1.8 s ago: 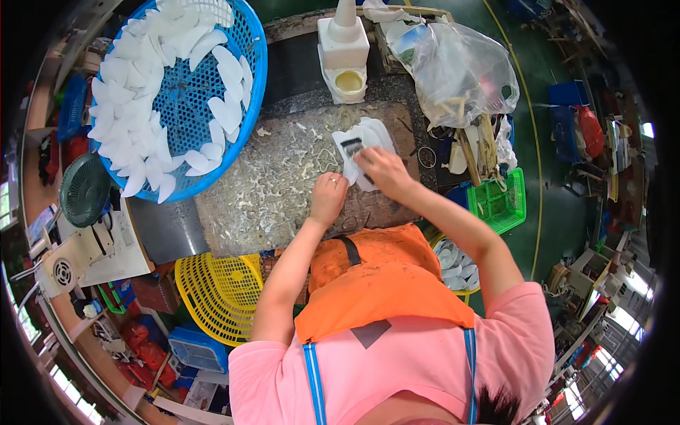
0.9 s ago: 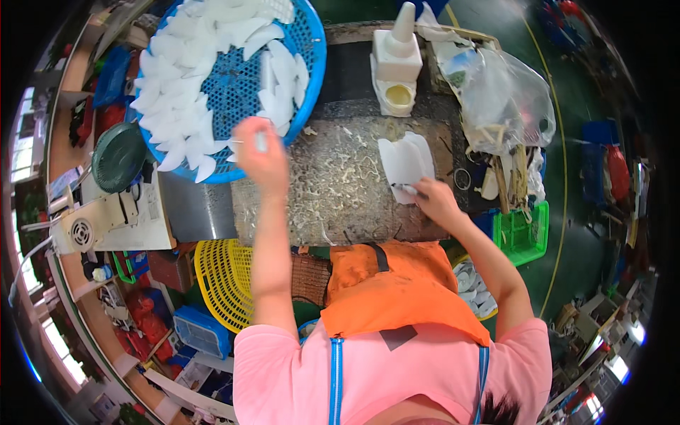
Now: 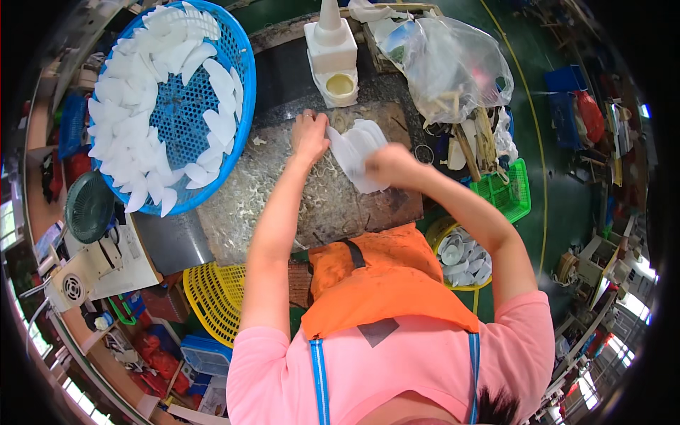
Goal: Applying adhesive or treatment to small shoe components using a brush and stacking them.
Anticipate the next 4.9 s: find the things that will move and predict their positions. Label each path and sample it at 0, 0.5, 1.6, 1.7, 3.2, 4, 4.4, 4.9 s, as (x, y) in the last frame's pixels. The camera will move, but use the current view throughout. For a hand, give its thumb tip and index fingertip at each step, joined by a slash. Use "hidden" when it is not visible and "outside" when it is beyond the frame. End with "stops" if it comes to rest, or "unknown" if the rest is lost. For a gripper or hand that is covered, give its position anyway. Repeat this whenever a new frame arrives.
small glue brush: (372, 170) (352, 80) (369, 161) (372, 157) (349, 140) (360, 125) (364, 181) (365, 193)
white curved shoe piece: (341, 152) (341, 152) (212, 75) (220, 69) (223, 75) stops
left hand: (327, 137)/(324, 125) (345, 182)/(347, 176) (239, 71)/(233, 71) (245, 68)/(238, 67) (352, 195)/(357, 189) (335, 184)/(335, 181) (344, 192)/(335, 179) (340, 201)/(333, 181)
right hand: (371, 163)/(364, 155) (354, 89)/(351, 78) (376, 155)/(378, 152) (377, 152)/(380, 150) (352, 141)/(342, 132) (360, 125)/(358, 119) (369, 185)/(363, 177) (374, 200)/(366, 192)

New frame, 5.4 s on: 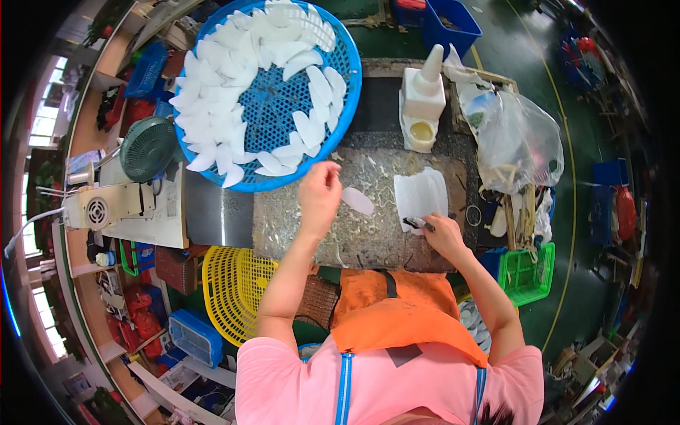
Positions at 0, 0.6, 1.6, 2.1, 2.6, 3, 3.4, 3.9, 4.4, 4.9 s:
small glue brush: (418, 223) (418, 221) (419, 220) (418, 221) (406, 232) (418, 127) (436, 164) (421, 208) (427, 208) (412, 178)
white curved shoe piece: (358, 201) (366, 194) (351, 191) (254, 159) stops
white curved shoe piece: (402, 200) (402, 200) (402, 200) (402, 200) (398, 198) (402, 201) (401, 192) (398, 200) (393, 180) (271, 121)
left hand: (336, 178)/(337, 173) (347, 200)/(339, 187) (329, 206)/(329, 204) (259, 169)/(252, 176) (388, 187)/(389, 169) (396, 187)/(395, 171) (387, 216)/(394, 212) (389, 229)/(389, 219) (384, 202)/(387, 197) (280, 148)/(282, 135)
right hand: (423, 230)/(423, 221) (426, 227)/(424, 217) (426, 224)/(425, 216) (423, 219)/(426, 216) (417, 244)/(406, 234) (419, 130)/(421, 126) (441, 162)/(436, 160) (426, 216)/(423, 208) (433, 213)/(432, 205) (420, 184)/(416, 177)

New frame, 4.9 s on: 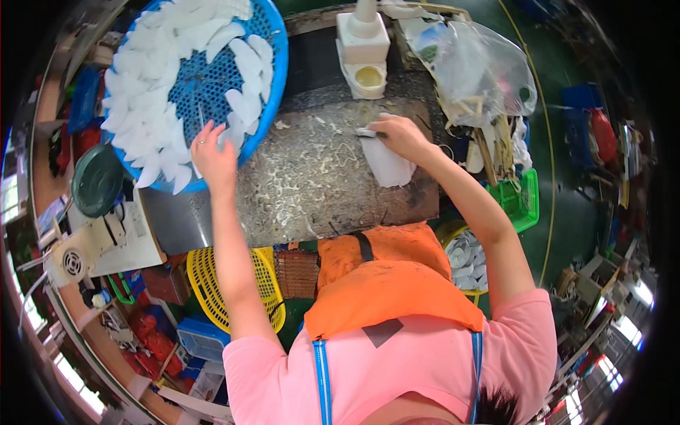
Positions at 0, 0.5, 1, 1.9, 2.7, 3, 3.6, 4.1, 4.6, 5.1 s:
small glue brush: (370, 133) (373, 88) (397, 109) (382, 205) (393, 105) (391, 169) (401, 179) (379, 78) (333, 127) (331, 159)
white curved shoe piece: (202, 117) (208, 135) stops
white curved shoe piece: hidden (369, 156) (358, 140) (362, 172) (341, 189) (305, 183) (219, 117) stops
white curved shoe piece: hidden hidden hidden hidden hidden hidden (375, 158) (369, 163) (341, 156) (319, 159)
left hand: (221, 140)/(219, 126) (360, 149)/(359, 131) (348, 168)/(352, 166) (347, 156)/(347, 146) (322, 189)/(317, 170) (284, 186)/(285, 178) (370, 129)/(367, 110) (359, 146)/(358, 129) (318, 146)/(309, 126) (292, 172)/(287, 166)
right hand: (380, 137)/(374, 131) (380, 93)/(373, 84) (399, 108)/(394, 104) (400, 218)/(386, 209) (401, 109)/(403, 101) (394, 167)/(396, 146) (402, 182)/(400, 161) (386, 79)/(384, 73) (346, 134)/(336, 125) (354, 163)/(338, 165)

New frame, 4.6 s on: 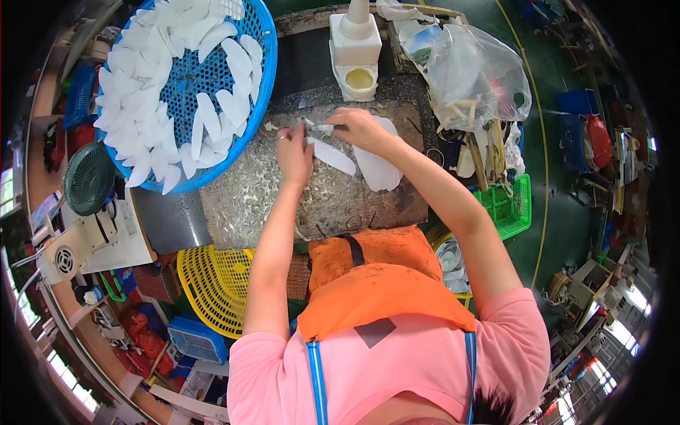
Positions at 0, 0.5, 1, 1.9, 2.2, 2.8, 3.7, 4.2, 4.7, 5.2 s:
small glue brush: (324, 127) (321, 159) (304, 146) (357, 137) (373, 191) (360, 134) (361, 77) (352, 130) (382, 178) (385, 106)
white curved shoe piece: (331, 156) (309, 159) (321, 159) (356, 161) (356, 163) (204, 107) hidden hidden hidden hidden
white curved shoe piece: hidden hidden hidden hidden hidden hidden (369, 166) (358, 155) (359, 157) (347, 135)
left hand: (308, 146)/(300, 126) (282, 171)/(277, 165) (290, 155)/(281, 148) (357, 188)/(358, 183) (344, 148)/(344, 131) (209, 126)/(204, 121) (358, 153)/(352, 146) (360, 189)/(364, 184) (342, 148)/(339, 133) (338, 150)/(341, 145)
right hand: (337, 134)/(327, 125) (344, 164)/(327, 166) (327, 151)/(311, 149) (368, 143)/(361, 136) (388, 202)/(376, 195) (368, 134)/(366, 129) (365, 81)/(362, 72) (360, 135)/(351, 130) (385, 183)/(382, 176) (387, 111)/(387, 106)

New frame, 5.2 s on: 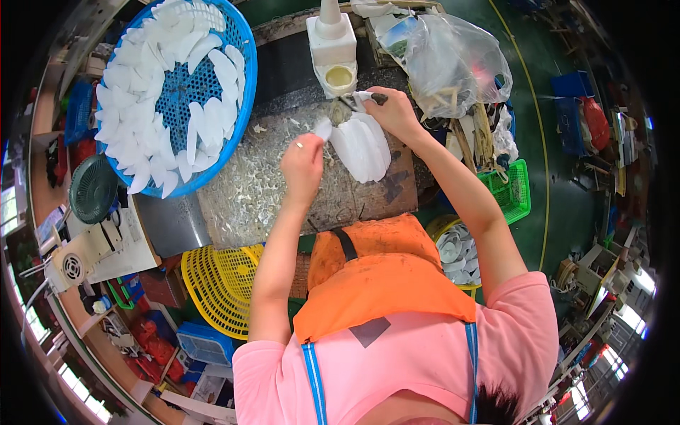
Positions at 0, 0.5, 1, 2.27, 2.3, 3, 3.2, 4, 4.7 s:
small glue brush: (361, 99) (349, 168) (356, 159) (378, 168) (373, 160) (375, 164) (380, 168) (405, 173) (419, 165)
white curved shoe piece: (322, 130) (332, 147) (214, 115) (208, 102) stops
white curved shoe piece: hidden hidden (336, 150) (333, 145) (337, 146) (285, 156) (226, 95) (199, 52) (199, 53)
left hand: (319, 146)/(321, 141) (339, 179)/(340, 175) (213, 114)/(208, 107) (329, 167)/(332, 164) (337, 175)/(340, 172) (291, 148)/(289, 147) (195, 100)/(193, 99) (196, 60)/(183, 62) (372, 166)/(381, 143)
right hand: (363, 103)/(364, 99) (354, 171)/(356, 167) (358, 153)/(362, 149) (384, 170)/(390, 172) (376, 156)/(387, 161) (380, 170)/(376, 163) (385, 173)/(381, 165) (409, 178)/(406, 170) (421, 172)/(418, 163)

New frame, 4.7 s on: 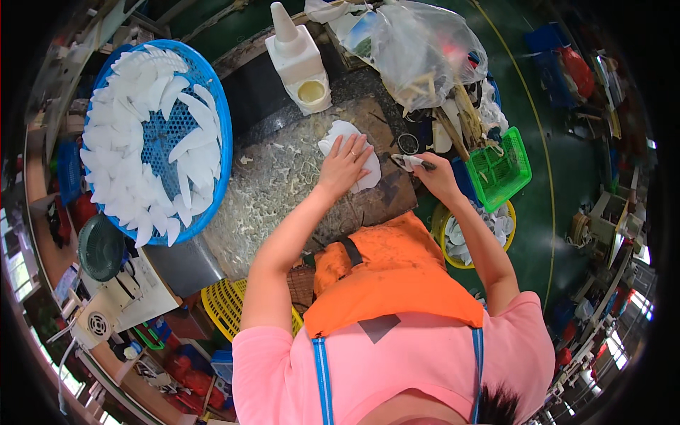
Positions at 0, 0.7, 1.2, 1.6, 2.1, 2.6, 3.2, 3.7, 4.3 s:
small glue brush: (411, 161) (368, 162) (319, 89) (330, 92) (340, 97) (246, 180) (314, 90) (316, 125) (333, 174)
white curved shoe piece: hidden hidden (309, 174) (275, 179) (275, 179) (275, 179) (273, 181) (297, 177) (298, 173)
left hand: (365, 172)/(370, 147) (336, 190)/(339, 187) (332, 191)/(333, 184) (294, 201)/(281, 186) (287, 206)/(269, 192) (286, 219)/(270, 212) (252, 184)/(241, 181) (303, 203)/(304, 202) (308, 199)/(304, 194)
right hand: (414, 168)/(410, 160) (373, 163)/(370, 156) (328, 94)/(323, 85) (341, 97)/(329, 88) (344, 102)/(339, 91) (262, 175)/(250, 181) (315, 88)/(307, 80) (313, 130)/(308, 124) (342, 171)/(332, 167)

